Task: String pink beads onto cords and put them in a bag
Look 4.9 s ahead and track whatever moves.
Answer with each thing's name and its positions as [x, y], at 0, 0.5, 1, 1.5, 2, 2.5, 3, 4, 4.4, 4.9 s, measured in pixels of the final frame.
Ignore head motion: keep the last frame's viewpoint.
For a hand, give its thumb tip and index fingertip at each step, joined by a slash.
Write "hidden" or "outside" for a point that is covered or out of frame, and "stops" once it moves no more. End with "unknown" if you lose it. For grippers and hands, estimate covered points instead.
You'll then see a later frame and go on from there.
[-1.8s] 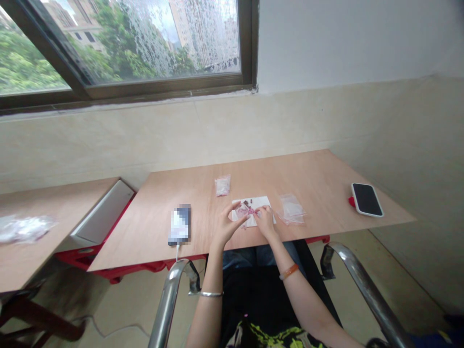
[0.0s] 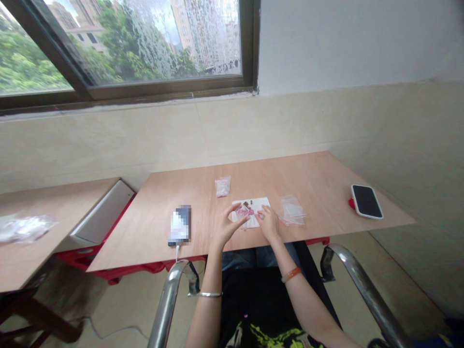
right hand: [258, 214]/[257, 213] [258, 215]/[258, 213] [256, 204]/[257, 204] [255, 208]/[253, 207] [252, 216]/[253, 214] [254, 209]/[254, 210] [248, 206]/[247, 206] [255, 203]/[251, 199] [253, 196]/[251, 194] [252, 215]/[247, 201]

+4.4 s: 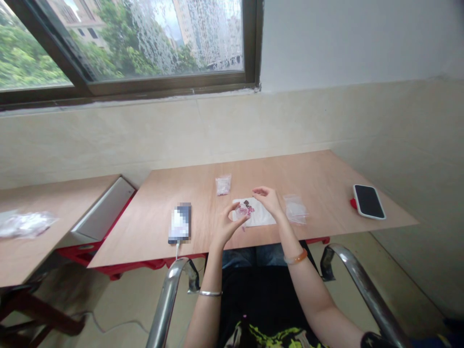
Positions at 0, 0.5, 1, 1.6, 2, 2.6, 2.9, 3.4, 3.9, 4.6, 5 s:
small clear zip bag: [240, 212] [240, 211] [246, 210] [249, 210] [250, 211] [248, 209] [246, 209] [232, 195] [222, 186] stops
left hand: [248, 217]/[241, 204] [248, 214]/[240, 201] [243, 204]/[238, 197] [242, 203]/[244, 204] [246, 203]/[247, 204] [243, 203]/[244, 203] [237, 203]/[239, 202] [227, 197]/[227, 196] [218, 190]/[218, 189] [228, 192]/[226, 187] [297, 218]/[299, 214]
right hand: [253, 195]/[252, 193] [253, 214]/[247, 199] [247, 207]/[245, 200] [255, 197]/[254, 200] [252, 201]/[251, 201] [253, 199]/[248, 201] [252, 197]/[245, 201] [234, 181]/[233, 185] [224, 182]/[226, 180] [255, 192]/[255, 185] [302, 210]/[302, 201]

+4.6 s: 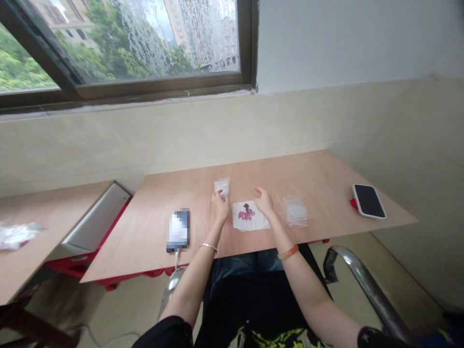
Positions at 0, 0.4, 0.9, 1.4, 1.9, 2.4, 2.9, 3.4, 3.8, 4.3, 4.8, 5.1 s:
small clear zip bag: [296, 210] [295, 204] [303, 214] [279, 214] [262, 220] [242, 219] [248, 222] [252, 225] [250, 222] [246, 219] [238, 213] [240, 214]
left hand: [228, 196]/[226, 191] [300, 221]/[301, 217] [300, 209]/[303, 209] [278, 208]/[280, 210] [259, 214]/[262, 212] [236, 223]/[228, 222] [242, 217]/[243, 219] [245, 225]/[250, 225] [252, 226]/[252, 206] [250, 219]/[250, 208] [244, 213]/[238, 205] [247, 216]/[241, 207]
right hand: [256, 196]/[255, 189] [304, 213]/[304, 203] [308, 201]/[307, 197] [279, 204]/[278, 198] [265, 215]/[261, 214] [256, 224]/[255, 221] [254, 218]/[252, 219] [255, 222]/[249, 223] [252, 221]/[250, 218] [250, 215]/[246, 213] [252, 219]/[254, 217] [252, 218]/[252, 218]

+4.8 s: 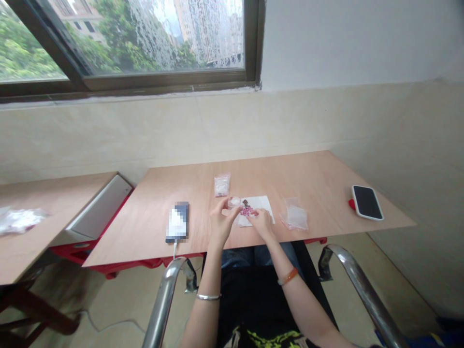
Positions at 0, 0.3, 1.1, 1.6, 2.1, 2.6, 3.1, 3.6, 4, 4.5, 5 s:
right hand: [249, 215]/[252, 213] [249, 213]/[249, 214] [253, 205]/[251, 201] [253, 211]/[252, 209] [256, 205]/[255, 206] [249, 202]/[246, 200] [249, 214]/[247, 213] [248, 215]/[246, 213] [248, 214]/[247, 214] [247, 202]/[247, 201] [246, 214]/[245, 212]

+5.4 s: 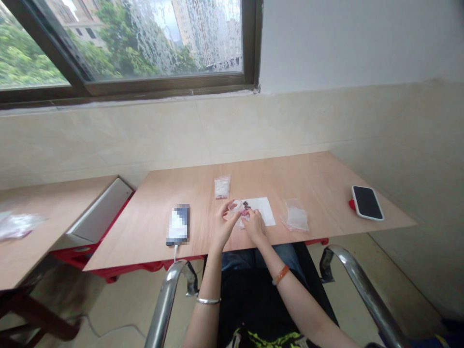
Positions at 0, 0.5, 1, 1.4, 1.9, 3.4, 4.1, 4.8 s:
right hand: [245, 217]/[245, 214] [245, 215]/[244, 216] [247, 204]/[246, 203] [252, 205]/[251, 201] [249, 215]/[249, 212] [250, 203]/[249, 203] [251, 212]/[251, 212] [244, 209]/[244, 209]

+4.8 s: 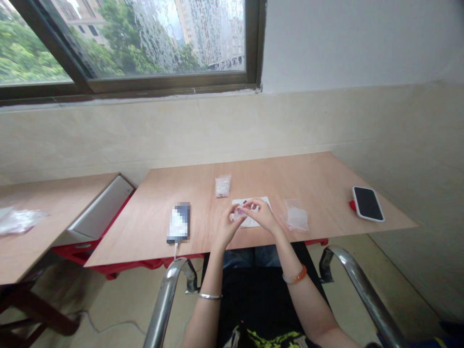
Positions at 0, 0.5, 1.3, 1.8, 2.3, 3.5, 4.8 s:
left hand: [245, 217]/[240, 206] [244, 218]/[240, 206] [244, 220]/[241, 208] [251, 219]/[249, 209] [254, 216]/[248, 206] [237, 204]/[241, 208] [243, 206]/[245, 209]
right hand: [244, 208]/[244, 208] [249, 203]/[246, 201] [245, 199]/[245, 199] [246, 214]/[245, 217] [250, 208]/[251, 212] [252, 203]/[252, 206] [246, 205]/[245, 206]

